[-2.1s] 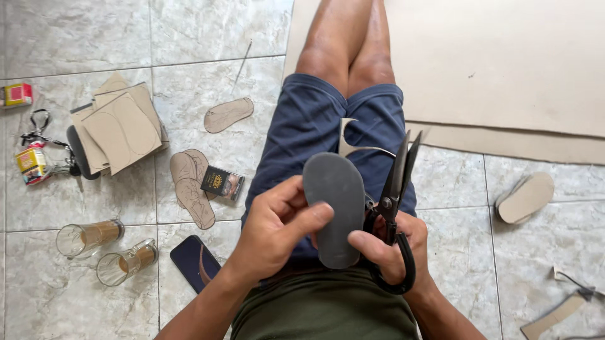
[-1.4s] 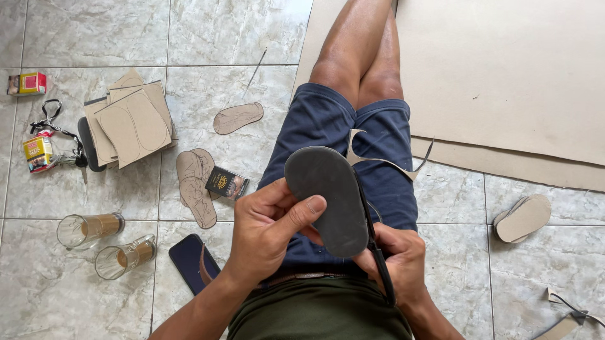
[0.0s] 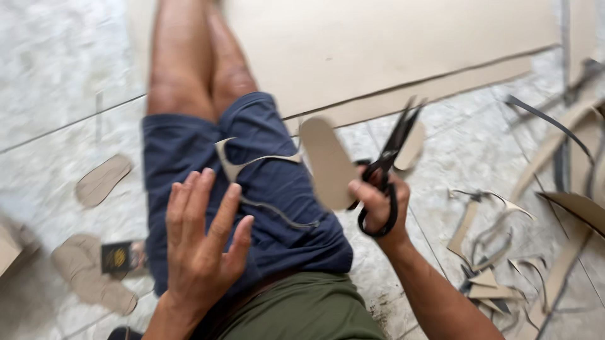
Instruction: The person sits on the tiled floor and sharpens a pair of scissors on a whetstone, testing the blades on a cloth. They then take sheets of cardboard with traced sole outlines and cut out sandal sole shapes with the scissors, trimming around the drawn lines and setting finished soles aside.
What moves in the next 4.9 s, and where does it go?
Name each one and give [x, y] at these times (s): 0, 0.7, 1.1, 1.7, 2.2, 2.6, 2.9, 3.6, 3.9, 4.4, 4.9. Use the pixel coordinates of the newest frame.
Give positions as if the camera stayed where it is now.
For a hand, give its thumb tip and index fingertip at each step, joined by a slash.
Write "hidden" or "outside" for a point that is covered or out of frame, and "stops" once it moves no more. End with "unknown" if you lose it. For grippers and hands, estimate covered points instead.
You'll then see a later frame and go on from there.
black scissors: [383, 172] [349, 179] [339, 173] [240, 197] [274, 184] [260, 201] [239, 217] [241, 242] [248, 238] [252, 249] [262, 245]
cut-out sole, tan with dark back: [328, 163] [403, 144] stops
thin curved cardboard offcut: [253, 161] [270, 141] outside hidden hidden hidden hidden hidden hidden hidden hidden
cardboard sheet with traced sole outlines: outside outside outside outside outside outside [66, 152] [144, 165] [147, 171] [175, 202] [185, 201]
left hand: [248, 215]/[238, 185] [238, 154]/[238, 151] [438, 294]/[464, 272] [73, 212]/[68, 203] outside outside [118, 211]/[143, 212] [163, 231]/[180, 256] [165, 239]/[186, 256] [171, 251]/[193, 267] [173, 249]/[195, 268]
right hand: [359, 186]/[359, 179] [338, 178]/[333, 185] [325, 172]/[323, 182] [237, 222]/[244, 208] [269, 191]/[268, 199] [261, 206]/[261, 222] [244, 240]/[235, 226] [233, 275]/[230, 240] [237, 279]/[252, 251] [233, 270]/[228, 248] [249, 264]/[255, 259]

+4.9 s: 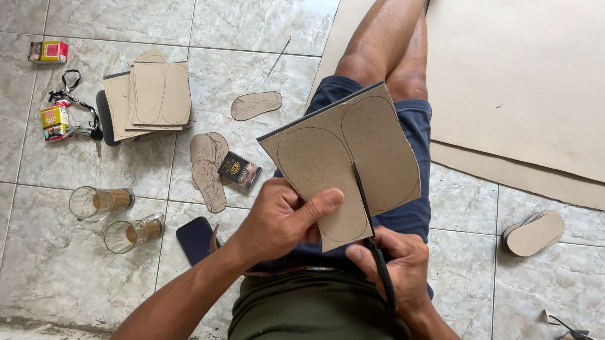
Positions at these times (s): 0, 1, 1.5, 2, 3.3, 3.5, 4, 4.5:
black scissors: [371, 238] [379, 241] [378, 241] [378, 247] [378, 239] [384, 242] [385, 241] [384, 248]
cardboard sheet with traced sole outlines: [345, 162] [358, 194] [360, 212] [350, 222] [314, 209] [311, 217] [307, 208] [306, 201]
left hand: [331, 196]/[328, 221] [335, 189]/[342, 198] [342, 202]/[344, 209] [346, 209]/[350, 220] [350, 207]/[352, 195] [346, 215]/[359, 224] [343, 206]/[353, 212] [343, 210]/[348, 208]
right hand: [352, 246]/[355, 246] [356, 250]/[363, 244] [361, 253]/[364, 244] [359, 258]/[361, 243] [365, 260]/[355, 228] [376, 268]/[362, 227] [378, 269]/[356, 234] [377, 273]/[361, 244]

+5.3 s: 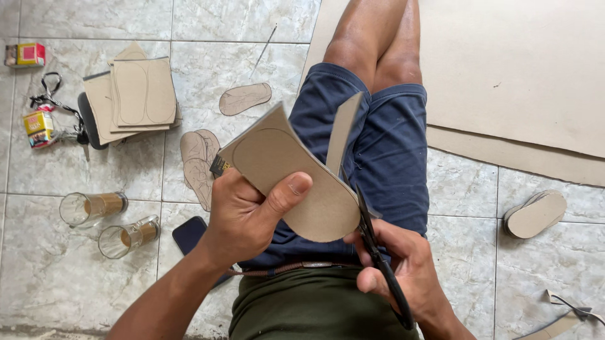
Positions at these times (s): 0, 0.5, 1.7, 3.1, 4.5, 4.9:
black scissors: [371, 246] [369, 255] [384, 260] [381, 256] [372, 230] [372, 234]
cardboard sheet with traced sole outlines: [344, 137] [347, 146] [377, 208] [387, 211] [381, 190] [379, 190]
cut-out sole, tan with dark back: [293, 179] [310, 192] [340, 220] [344, 264] [298, 209] [293, 211]
left hand: [305, 183]/[311, 187] [319, 195]/[320, 193] [335, 199]/[347, 193] [347, 221]/[345, 229] [326, 201]/[341, 206] [323, 201]/[334, 202]
right hand: [361, 283]/[352, 246] [373, 290]/[354, 254] [354, 263]/[358, 241] [364, 263]/[361, 244] [358, 250]/[345, 217] [364, 262]/[348, 231]

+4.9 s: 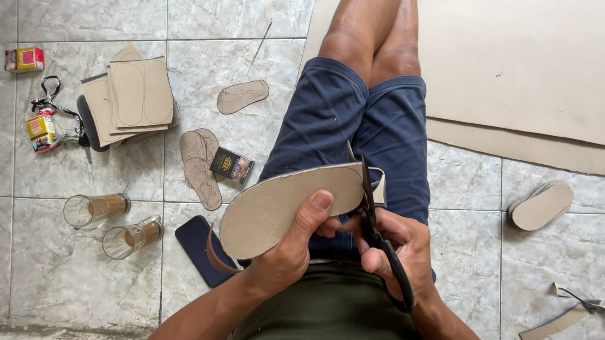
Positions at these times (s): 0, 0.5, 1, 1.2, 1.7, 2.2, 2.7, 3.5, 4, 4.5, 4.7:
black scissors: [372, 229] [373, 229] [369, 234] [368, 239] [372, 251] [409, 216] [392, 233] [384, 244] [393, 254] [400, 213] [416, 203]
cardboard sheet with traced sole outlines: [376, 184] [375, 184] [368, 186] [365, 189] [363, 193] [319, 140] stops
cut-out sole, tan with dark back: [290, 208] [287, 207] [280, 197] [282, 200] [281, 192] [348, 211] [353, 202] [280, 187] [285, 191] [341, 199] [362, 180]
left hand: [320, 197]/[332, 197] [322, 204]/[330, 204] [317, 208]/[324, 206] [318, 215]/[322, 211] [312, 211]/[304, 221] [313, 180]/[342, 169] [337, 199]/[348, 169] [320, 219]/[329, 222] [326, 233]/[334, 228] [328, 199]/[336, 174] [349, 197]/[361, 175]
right hand: [363, 257]/[347, 226] [369, 263]/[351, 226] [369, 269]/[351, 236] [369, 275]/[347, 234] [363, 291]/[363, 258] [366, 239]/[371, 228] [355, 233]/[357, 210] [390, 288]/[365, 251] [383, 296]/[391, 265] [375, 234]/[370, 219] [375, 216]/[377, 203]

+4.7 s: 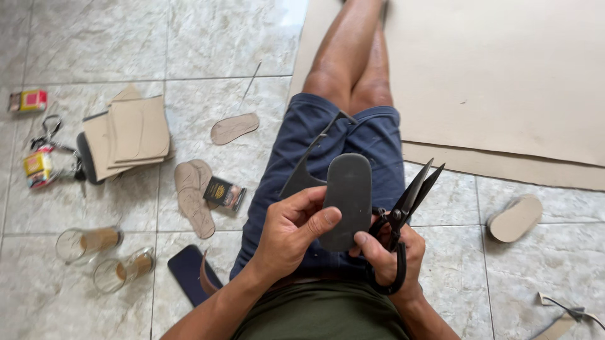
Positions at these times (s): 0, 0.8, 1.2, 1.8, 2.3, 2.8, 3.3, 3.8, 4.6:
black scissors: [397, 221] [478, 225] [579, 258] [413, 206] [369, 233] [365, 250] [361, 256] [357, 253] [351, 249]
cardboard sheet with traced sole outlines: [304, 170] [304, 170] [299, 184] [371, 186] [324, 194] [315, 229] [309, 235] [303, 245] [284, 242]
cut-out sole, tan with dark back: [346, 202] [413, 221] [527, 229] [508, 223] stops
left hand: [333, 216]/[343, 196] [355, 207]/[375, 173] [287, 199]/[294, 184] [338, 207]/[344, 187] [323, 188]/[329, 170] [321, 207]/[333, 201] [313, 206]/[326, 205] [318, 218]/[329, 218] [313, 227]/[317, 234]
right hand: [360, 235]/[362, 223] [442, 231]/[438, 221] [554, 248]/[551, 247] [386, 220]/[378, 212] [344, 248]/[339, 224] [333, 254]/[334, 210] [335, 253]/[331, 233] [343, 261]/[331, 236] [337, 269]/[330, 245]

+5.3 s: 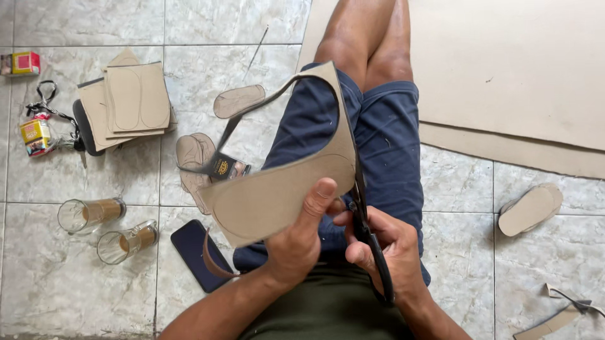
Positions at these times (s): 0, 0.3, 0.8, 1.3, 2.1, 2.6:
black scissors: [364, 227] [366, 228] [364, 229] [363, 232] [360, 244] [365, 246]
cardboard sheet with traced sole outlines: [284, 189] [290, 200] [286, 188] [282, 178] [289, 152] [304, 172]
left hand: [337, 196]/[342, 205] [331, 196]/[341, 202] [325, 198]/[328, 209] [323, 201]/[319, 214] [315, 187]/[314, 192] [318, 191]/[323, 201]
right hand: [346, 249]/[337, 217] [361, 256]/[343, 211] [358, 258]/[339, 223] [359, 264]/[338, 227] [353, 280]/[344, 255] [342, 265]/[346, 245]

